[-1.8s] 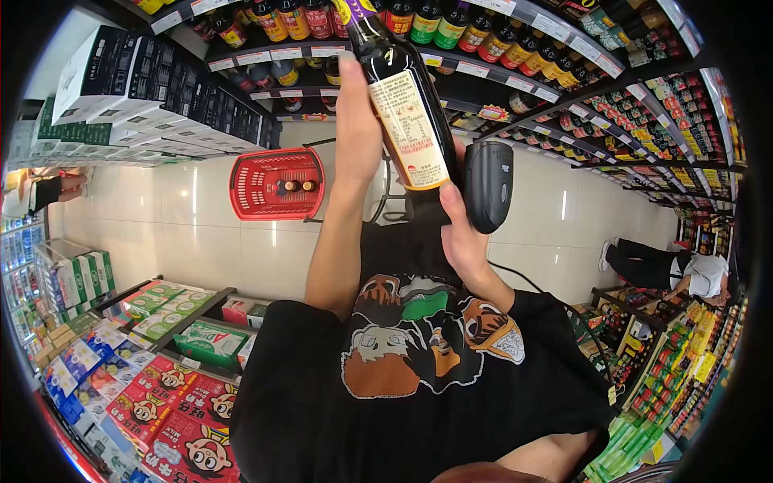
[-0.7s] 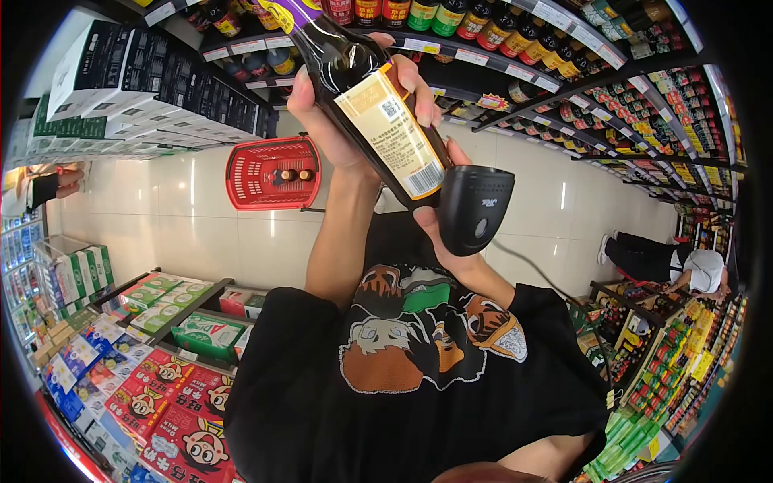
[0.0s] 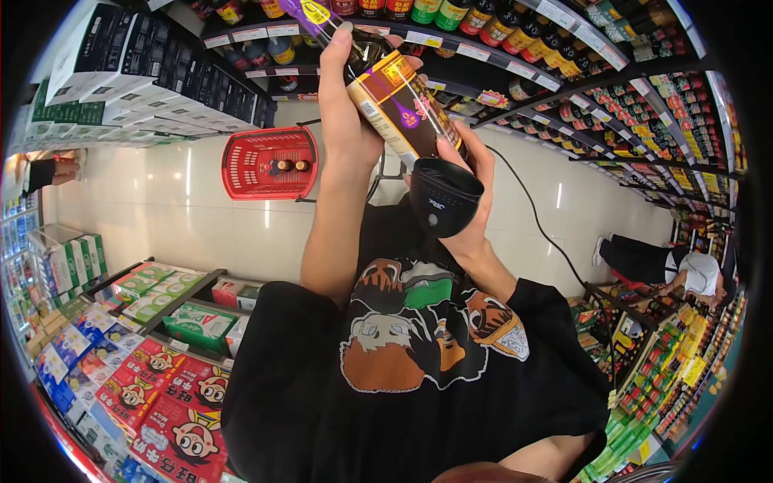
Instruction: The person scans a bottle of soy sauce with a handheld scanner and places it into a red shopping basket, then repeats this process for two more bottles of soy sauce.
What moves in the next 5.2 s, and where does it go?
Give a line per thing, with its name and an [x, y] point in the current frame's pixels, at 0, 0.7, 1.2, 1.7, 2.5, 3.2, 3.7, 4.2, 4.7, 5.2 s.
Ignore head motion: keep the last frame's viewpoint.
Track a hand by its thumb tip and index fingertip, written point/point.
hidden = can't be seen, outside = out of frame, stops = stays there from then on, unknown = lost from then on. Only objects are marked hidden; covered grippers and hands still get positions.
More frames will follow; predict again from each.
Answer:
soy sauce bottle with purple neck: [386, 91] [356, 136] [307, 195] [200, 184] [133, 209] [171, 195] [181, 187] [230, 168] [251, 167] [256, 166]
black handheld barcode scanner: [444, 197] [480, 215] [400, 240] [305, 231] [193, 193] [236, 163] [247, 158] [253, 161] [274, 152] [275, 155]
left hand: [335, 38]/[386, 40] [318, 100]/[307, 86] [273, 171]/[246, 154] [169, 167]/[165, 154] [98, 214]/[103, 186] [126, 202]/[136, 193] [144, 206]/[153, 200] [223, 173]/[219, 182] [249, 170]/[245, 177] [255, 166]/[252, 170]
right hand: [415, 181]/[443, 138] [459, 226]/[465, 193] [417, 262]/[418, 249] [317, 254]/[319, 241] [177, 200]/[185, 182] [218, 179]/[223, 161] [229, 169]/[234, 159] [234, 178]/[236, 168] [262, 163]/[266, 161] [263, 167]/[267, 164]

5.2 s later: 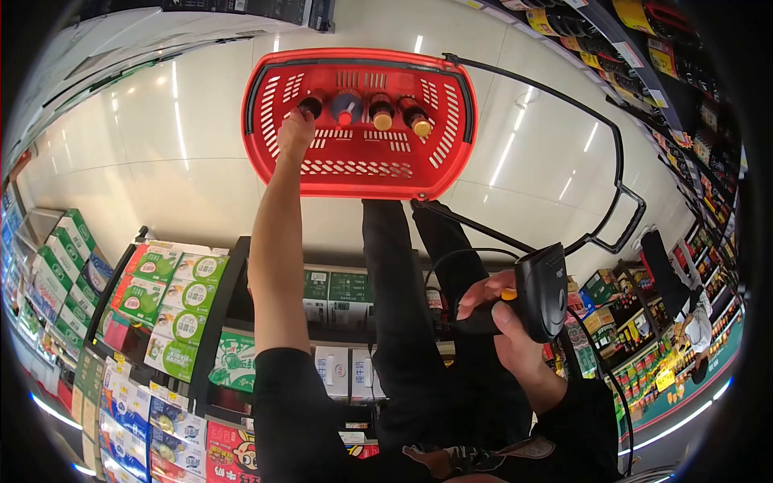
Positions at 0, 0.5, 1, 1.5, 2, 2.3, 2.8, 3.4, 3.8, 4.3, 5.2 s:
black handheld barcode scanner: [541, 292] [545, 319] [605, 480] outside outside outside [627, 446] [653, 430] [687, 403] [702, 379] [700, 363]
red shopping basket with black handle: [359, 124] [359, 124] [359, 124] [359, 124] [359, 124] [359, 124] [359, 124] [359, 124] [372, 127] [397, 133] [515, 168]
left hand: [310, 111]/[301, 116] [315, 141]/[295, 133] [420, 339]/[421, 324] [449, 440]/[443, 420] [432, 424]/[427, 407] [484, 406]/[480, 388] [591, 350]/[585, 333] [596, 256]/[585, 234] [607, 221]/[586, 207] [613, 236]/[593, 212] [645, 249]/[633, 228]
right hand: [496, 311]/[490, 282] [497, 337]/[496, 312] outside outside outside outside [612, 455]/[620, 447] [641, 440]/[648, 435] [678, 410]/[686, 403] [693, 393]/[698, 382] [693, 373]/[697, 364]

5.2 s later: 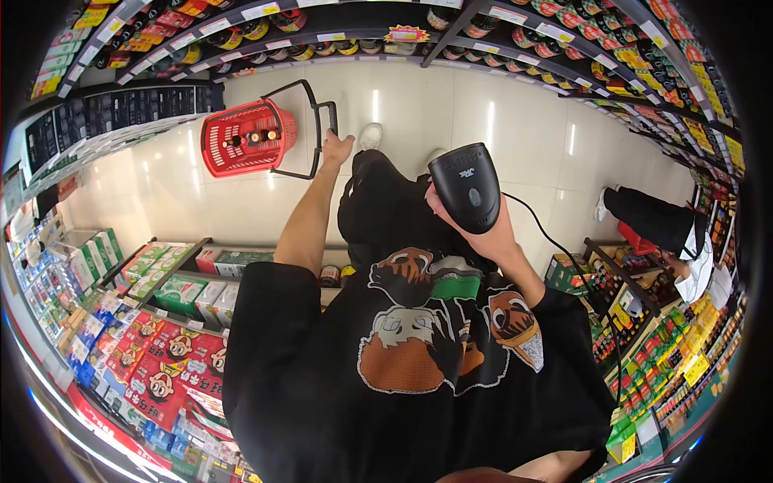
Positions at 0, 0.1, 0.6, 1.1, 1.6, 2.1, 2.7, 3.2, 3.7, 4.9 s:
black handheld barcode scanner: [466, 187] [478, 190] [537, 209] [541, 208] [542, 209] [529, 214] [580, 187] [568, 109] [557, 72] [563, 96]
red shopping basket with black handle: [248, 139] [254, 137] [276, 136] [283, 137] stops
left hand: [352, 136]/[326, 128] [363, 138]/[336, 130] [394, 149]/[376, 140] [409, 160]/[393, 152] [411, 158]/[400, 152] [424, 163]/[410, 151] [479, 55]/[474, 42] unknown
right hand: [431, 205]/[437, 187] [449, 209]/[452, 191] [513, 227]/[515, 211] [521, 228]/[522, 214] [519, 222]/[520, 205] [509, 224]/[510, 208] [553, 200]/[556, 183] [541, 134]/[543, 110] [536, 94]/[536, 75] [538, 116]/[539, 93]

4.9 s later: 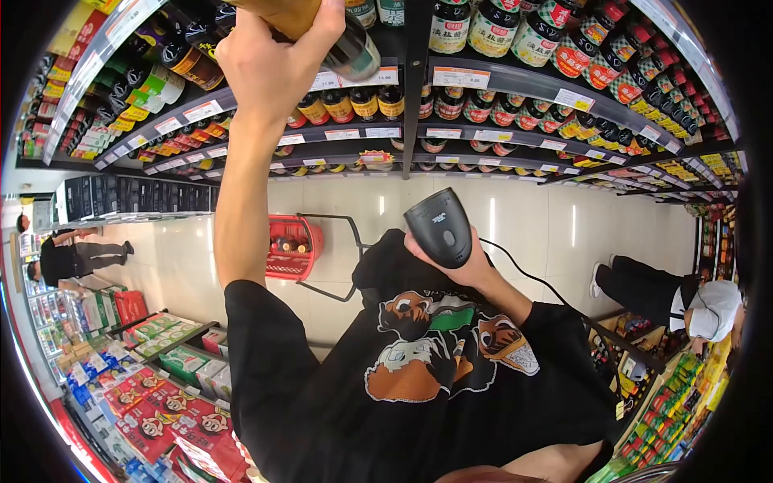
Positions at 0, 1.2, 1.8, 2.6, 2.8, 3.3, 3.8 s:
black handheld barcode scanner: [438, 227] [482, 328] [386, 330] [357, 327] [353, 331] [351, 344] [336, 350]
soy sauce bottle with green label and gold neck: [329, 30] [386, 290] [330, 277] [319, 274] [315, 274] [300, 276] [293, 286]
left hand: outside [392, 325]/[391, 290] [274, 290]/[326, 284] [252, 279]/[298, 291] [245, 281]/[294, 288] [254, 301]/[278, 281] [225, 297]/[251, 287]
right hand: [410, 252]/[415, 230] [463, 342]/[449, 312] [364, 345]/[362, 317] [329, 342]/[340, 313] [325, 345]/[337, 314] [316, 352]/[330, 321] [319, 357]/[310, 327]

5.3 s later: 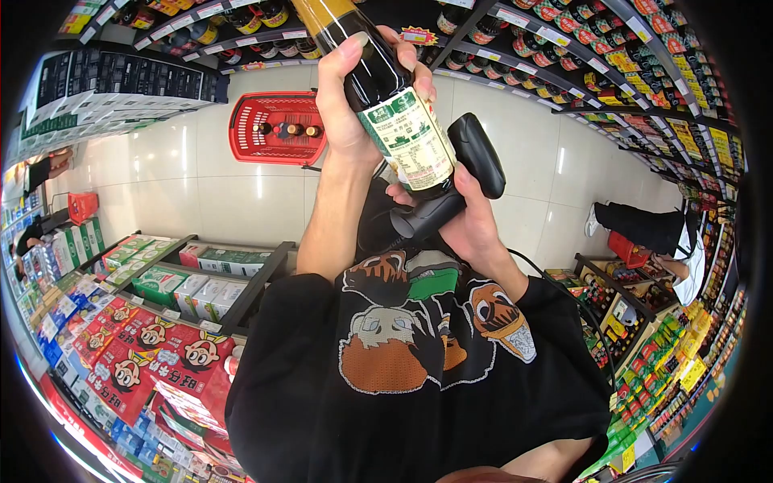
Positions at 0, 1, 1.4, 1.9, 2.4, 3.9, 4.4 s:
black handheld barcode scanner: [476, 157] [476, 156] [478, 157] [477, 160] [477, 144] [457, 242] [415, 224]
soy sauce bottle with green label and gold neck: [386, 97] [389, 94] [393, 86] [394, 86] [408, 88] [341, 201] [287, 185]
left hand: [335, 47]/[397, 37] [342, 31]/[397, 29] [349, 10]/[405, 16] [363, 6]/[409, 13] outside/[418, 24] [287, 163]/[290, 160] [248, 146]/[246, 143]
right hand: [464, 161]/[413, 145] [460, 157]/[411, 139] [459, 155]/[411, 132] [454, 158]/[409, 134] [474, 141]/[411, 137] [465, 260]/[466, 245] [421, 251]/[426, 236]

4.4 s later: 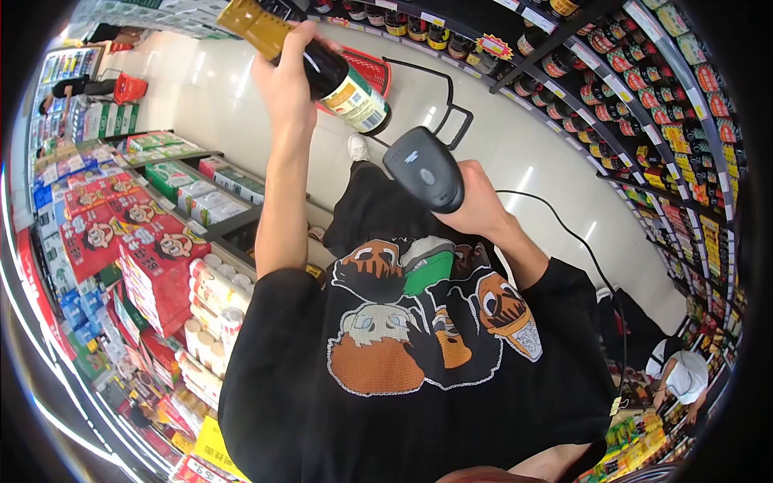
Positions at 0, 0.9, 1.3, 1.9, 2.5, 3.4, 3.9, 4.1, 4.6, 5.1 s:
black handheld barcode scanner: [424, 169] [291, 25] [316, 12] [350, 29] [370, 50] [371, 64] [375, 67] [374, 68] [355, 66] [318, 71]
soy sauce bottle with green label and gold neck: [324, 72] [210, 23] [235, 30] [269, 41] [337, 92] [361, 102] [366, 106] [364, 105] stops
left hand: [308, 26]/[307, 28] [169, 10]/[192, 1] [185, 38]/[202, 29] [248, 51]/[250, 64] [333, 93]/[325, 105] [362, 104]/[360, 110] [371, 109]/[365, 116] [372, 105]/[359, 115] [349, 100]/[348, 108] [304, 88]/[306, 95]
right hand: [420, 197]/[430, 186] [269, 28]/[279, 22] [292, 20]/[308, 7] [323, 39]/[336, 31] [348, 57]/[352, 54] [353, 73]/[356, 69] [358, 74]/[362, 71] [356, 76]/[359, 71] [334, 67]/[340, 64] [288, 82]/[306, 69]

